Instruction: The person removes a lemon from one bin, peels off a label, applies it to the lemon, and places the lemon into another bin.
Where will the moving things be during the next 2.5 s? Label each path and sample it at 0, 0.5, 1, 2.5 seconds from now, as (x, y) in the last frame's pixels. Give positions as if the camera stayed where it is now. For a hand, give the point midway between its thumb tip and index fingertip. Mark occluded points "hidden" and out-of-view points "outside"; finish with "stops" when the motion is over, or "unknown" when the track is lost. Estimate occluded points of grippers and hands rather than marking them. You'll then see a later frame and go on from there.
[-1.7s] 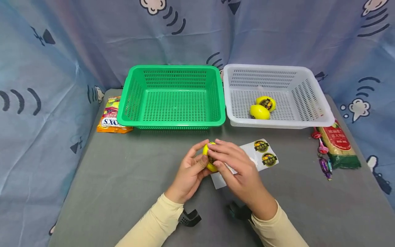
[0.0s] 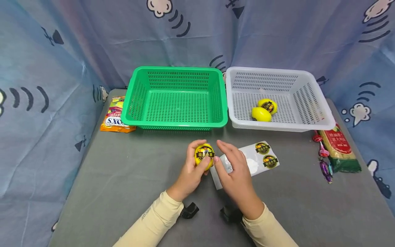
yellow lemon: (204, 156) (206, 161) (205, 159) (239, 103)
round black and yellow sticker: (204, 154) (208, 157) (206, 156) (241, 97)
left hand: (214, 149) (217, 153) (217, 153) (254, 96)
right hand: (221, 151) (215, 157) (220, 152) (273, 124)

